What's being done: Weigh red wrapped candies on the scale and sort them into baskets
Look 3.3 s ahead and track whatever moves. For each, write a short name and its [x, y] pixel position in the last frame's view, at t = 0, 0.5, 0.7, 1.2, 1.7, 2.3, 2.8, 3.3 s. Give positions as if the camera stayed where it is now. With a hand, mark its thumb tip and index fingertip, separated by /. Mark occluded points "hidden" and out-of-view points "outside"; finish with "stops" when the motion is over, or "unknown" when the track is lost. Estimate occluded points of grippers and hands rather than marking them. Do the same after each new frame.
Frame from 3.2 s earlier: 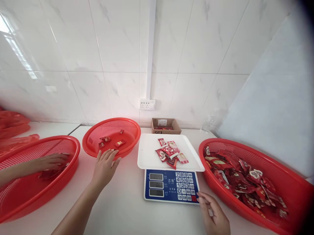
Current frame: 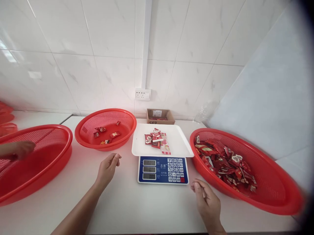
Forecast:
left hand: [119, 154]/[121, 159] [123, 161]/[125, 166] [124, 162]/[125, 165] [124, 162]/[124, 165] [123, 161]/[123, 164] [124, 162]/[124, 164] [124, 162]/[124, 165] [126, 162]/[127, 167]
right hand: [196, 183]/[193, 181] [211, 168]/[213, 167] unknown

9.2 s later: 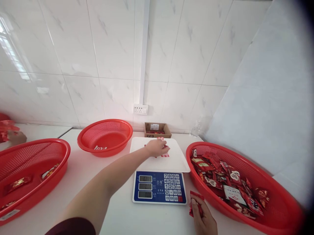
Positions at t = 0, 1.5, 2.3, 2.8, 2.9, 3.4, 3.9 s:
bunch of red and pink candy packets: [161, 148] [107, 143] stops
red wrapped candy: [196, 203] [155, 152] stops
handful of red wrapped candies: hidden hidden [215, 165] [180, 152] [169, 152] [161, 155] [161, 155]
left hand: [169, 148]/[164, 147] [122, 163]/[124, 162] stops
right hand: [192, 201]/[190, 197] [198, 183]/[195, 167] [214, 167]/[215, 168] [181, 154]/[186, 159] [170, 156]/[176, 159] [169, 143]/[170, 145] [170, 143]/[168, 143]

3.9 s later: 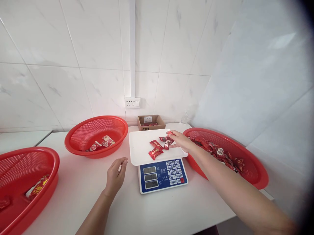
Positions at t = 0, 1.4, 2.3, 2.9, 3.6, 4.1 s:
right hand: [169, 134]/[166, 134] [210, 156]/[207, 150] [201, 163]/[201, 161] [171, 153]/[166, 140] [152, 150]/[151, 136] unknown

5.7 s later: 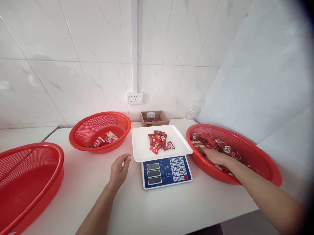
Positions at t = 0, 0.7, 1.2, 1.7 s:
red candy with checkered ends: hidden [237, 157] [214, 168] [214, 175]

